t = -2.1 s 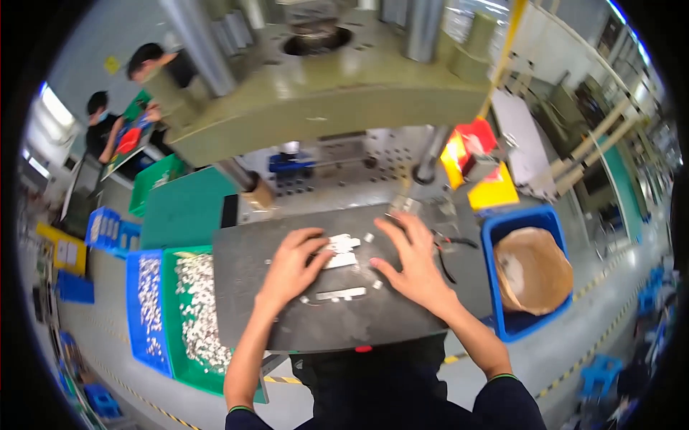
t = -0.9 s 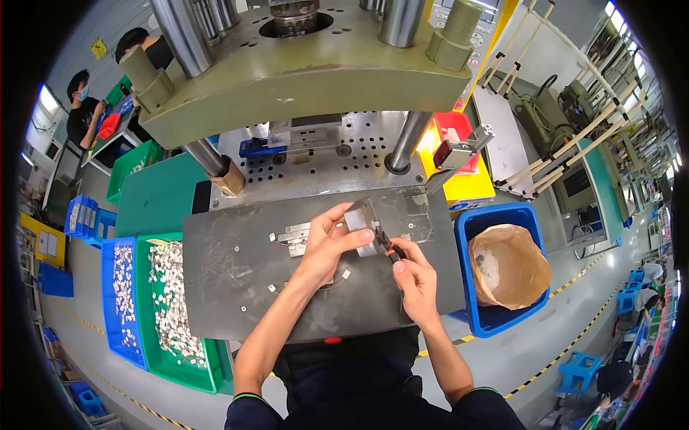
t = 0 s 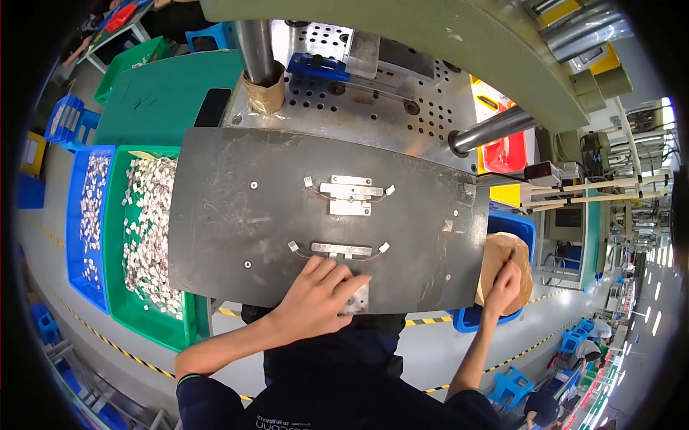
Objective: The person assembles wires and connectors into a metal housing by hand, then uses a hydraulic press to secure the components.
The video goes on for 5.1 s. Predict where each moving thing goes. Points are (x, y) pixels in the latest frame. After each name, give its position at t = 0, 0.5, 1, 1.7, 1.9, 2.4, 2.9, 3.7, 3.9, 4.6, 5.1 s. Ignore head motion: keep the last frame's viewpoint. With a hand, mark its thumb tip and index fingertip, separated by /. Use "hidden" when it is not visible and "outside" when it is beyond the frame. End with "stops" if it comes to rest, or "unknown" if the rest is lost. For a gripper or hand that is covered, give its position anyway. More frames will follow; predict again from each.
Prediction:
black and red cutting pliers: (510, 258) (461, 224) stops
thick steel mold block: (355, 298) (356, 289) (358, 195) (378, 174) (392, 81) hidden hidden hidden hidden hidden hidden
shiny grooved mold plate: (351, 197) (351, 197) (327, 194) (371, 153) hidden hidden hidden hidden hidden hidden hidden
short wire with white connectors: (308, 256) (308, 256) (308, 256) (308, 256) (308, 256) (308, 256) (308, 256) (308, 256) (308, 256) (309, 254) (323, 301)
left hand: (346, 310)/(364, 279) (344, 308)/(355, 271) (345, 219)/(355, 165) (351, 196)/(365, 153) (390, 81)/(382, 51) (346, 142)/(351, 127) (338, 182)/(347, 174) (262, 323)/(253, 324) (253, 308)/(248, 310) (291, 270)/(289, 262) (309, 306)/(312, 296)
right hand: (507, 265)/(503, 263) (359, 312)/(350, 289) (364, 229)/(355, 199) (367, 204)/(380, 162) (406, 88)/(413, 72) (404, 78)/(411, 66) (414, 69)/(417, 55) (418, 348)/(417, 349) (409, 318)/(403, 319) (345, 340)/(356, 340) (331, 334)/(337, 320)

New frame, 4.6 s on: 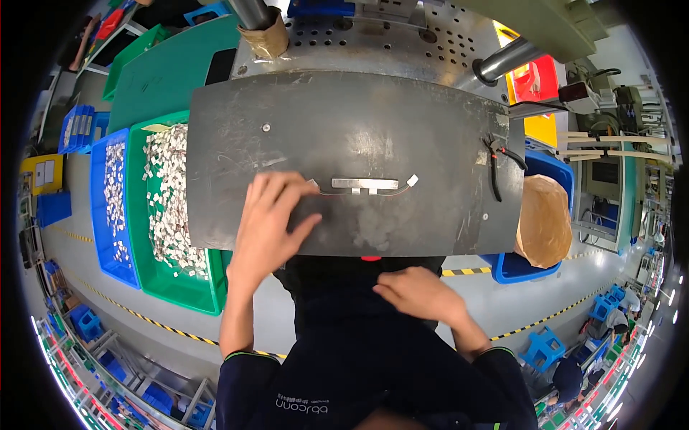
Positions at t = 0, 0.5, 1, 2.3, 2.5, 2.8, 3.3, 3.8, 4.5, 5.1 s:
metal bar with wired connectors: (365, 184) (365, 184) (365, 184) (377, 181) (378, 179) (374, 177) (371, 176) (372, 174) (372, 179) (365, 137)
short wire with white connectors: (331, 193) (349, 245) (355, 258) (366, 212) (368, 211) (370, 209) (367, 205) (367, 202) (364, 212) (346, 168)
short wire with white connectors: (396, 192) (396, 192) (396, 192) (406, 176) (412, 183) (418, 199) (404, 177) (406, 172) (402, 197) (402, 165)
left hand: (315, 214)/(311, 205) (336, 252)/(339, 241) (349, 258)/(351, 250) (363, 203)/(357, 193) (363, 203)/(356, 193) (364, 202)/(358, 194) (360, 197)/(356, 185) (358, 193)/(355, 183) (354, 195)/(348, 183) (368, 145)/(364, 134)
right hand: (378, 290)/(390, 289) (359, 282)/(364, 266) (361, 263)/(359, 252) (410, 187)/(419, 177) (436, 179)/(432, 172) (435, 227)/(435, 222) (394, 184)/(392, 181) (399, 179)/(396, 175) (385, 204)/(394, 157) (380, 145)/(378, 133)

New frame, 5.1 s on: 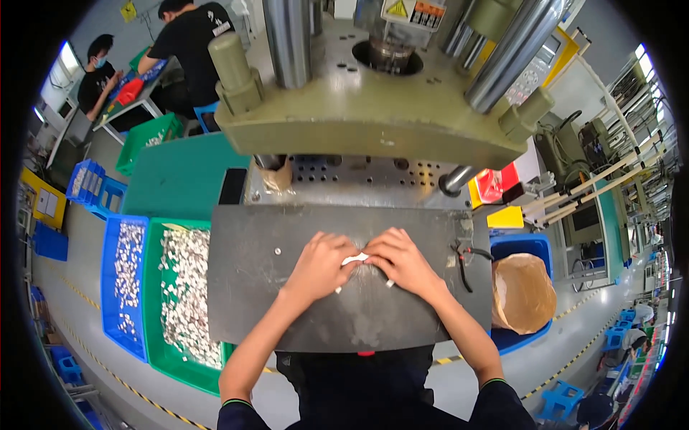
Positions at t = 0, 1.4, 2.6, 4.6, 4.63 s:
metal bar with wired connectors: (355, 259) (366, 220) stops
short wire with white connectors: (385, 278) hidden (384, 223) hidden hidden
left hand: (358, 263)/(355, 255) (354, 232)/(350, 226) (354, 226)/(349, 224) (359, 232)/(355, 227) (359, 232)/(356, 227)
right hand: (368, 262)/(366, 252) (372, 231)/(375, 225) outside (378, 228)/(383, 224) (378, 228)/(382, 225)

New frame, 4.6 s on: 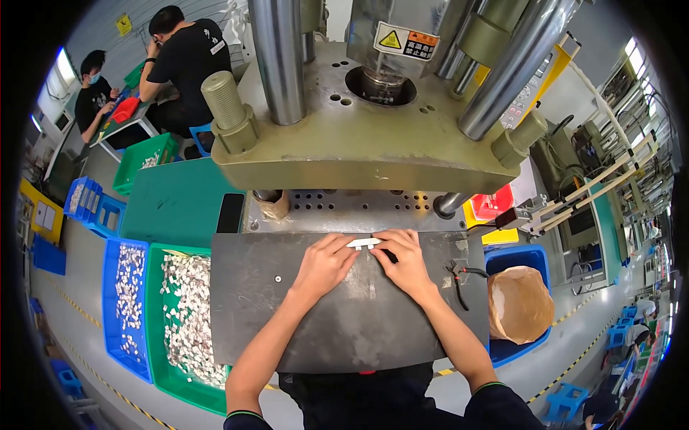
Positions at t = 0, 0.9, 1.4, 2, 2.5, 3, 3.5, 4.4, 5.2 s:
thick steel mold block: hidden hidden hidden hidden hidden (385, 225) (373, 311) (435, 244) (435, 244)
shiny grooved mold plate: hidden hidden hidden hidden hidden hidden (358, 293) (365, 281) (365, 281)
metal bar with wired connectors: hidden hidden hidden hidden hidden hidden hidden (362, 270) (376, 311)
left hand: (354, 256)/(351, 251) (356, 253)/(353, 248) (356, 252)/(352, 247) (355, 248)/(352, 244) (356, 246)/(355, 234) (331, 304)/(327, 285) (347, 320)/(350, 297) (335, 280)/(343, 268) (336, 309)/(341, 297)
right hand: (373, 251)/(377, 248) (373, 251)/(378, 247) (373, 250)/(378, 246) (373, 247)/(376, 239) (374, 141)/(380, 122) (372, 247)/(388, 214) (374, 321)/(375, 290) (384, 276)/(377, 263) (408, 299)/(395, 300)

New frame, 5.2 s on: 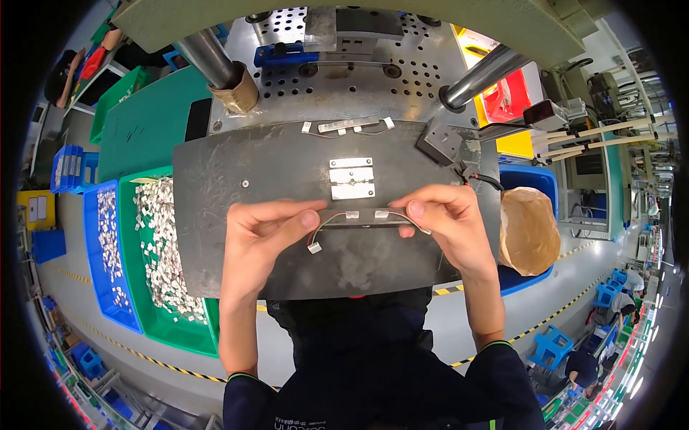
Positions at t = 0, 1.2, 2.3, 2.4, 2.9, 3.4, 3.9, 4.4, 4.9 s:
metal bar with wired connectors: (366, 219) (351, 248) stops
metal bar with wired connectors: (349, 124) (346, 128) (352, 165) (353, 166) (353, 166) (353, 168) stops
short wire with white connectors: (322, 135) hidden (333, 178) (333, 178) (333, 179) (332, 180) (323, 183) (314, 186) hidden
short wire with white connectors: (375, 132) hidden (375, 176) (374, 176) (376, 176) (377, 176) (382, 179) (388, 181) (388, 183)
left hand: (313, 217)/(320, 201) (327, 136)/(329, 128) (339, 183)/(344, 166) (340, 183)/(344, 166) (341, 183)/(345, 166) (339, 184)/(346, 167) (334, 195)/(344, 176) (327, 191)/(343, 169) (341, 203)/(354, 191)
right hand: (408, 204)/(391, 205) (372, 135)/(361, 122) (368, 186)/(361, 166) (367, 185)/(361, 166) (366, 185)/(361, 166) (367, 185)/(361, 168) (375, 192)/(364, 178) (373, 188)/(362, 167) (376, 189)/(366, 160)

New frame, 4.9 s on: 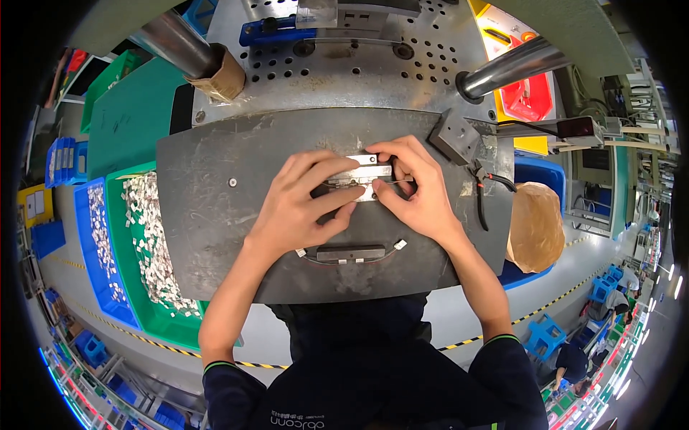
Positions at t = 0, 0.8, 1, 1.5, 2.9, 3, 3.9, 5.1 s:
black and red cutting pliers: (484, 186) (484, 186) (484, 186) (484, 186) (484, 186) (484, 186) (484, 186) (442, 229)
thick steel mold block: (455, 137) (455, 137) (455, 137) (455, 137) (455, 137) (455, 137) (455, 137) (419, 224)
left hand: (342, 201)/(356, 190) (346, 199)/(362, 189) (348, 199)/(364, 189) (328, 184)/(343, 162) (338, 176)/(341, 163) (337, 176)/(339, 164) (327, 169)/(327, 157) (420, 242)/(395, 209)
right hand: (381, 186)/(370, 154) (382, 185)/(372, 154) (381, 184)/(372, 151) (374, 194)/(364, 180) (365, 176)/(365, 163) (360, 179)/(361, 167) (368, 184)/(372, 148) (448, 231)/(444, 231)

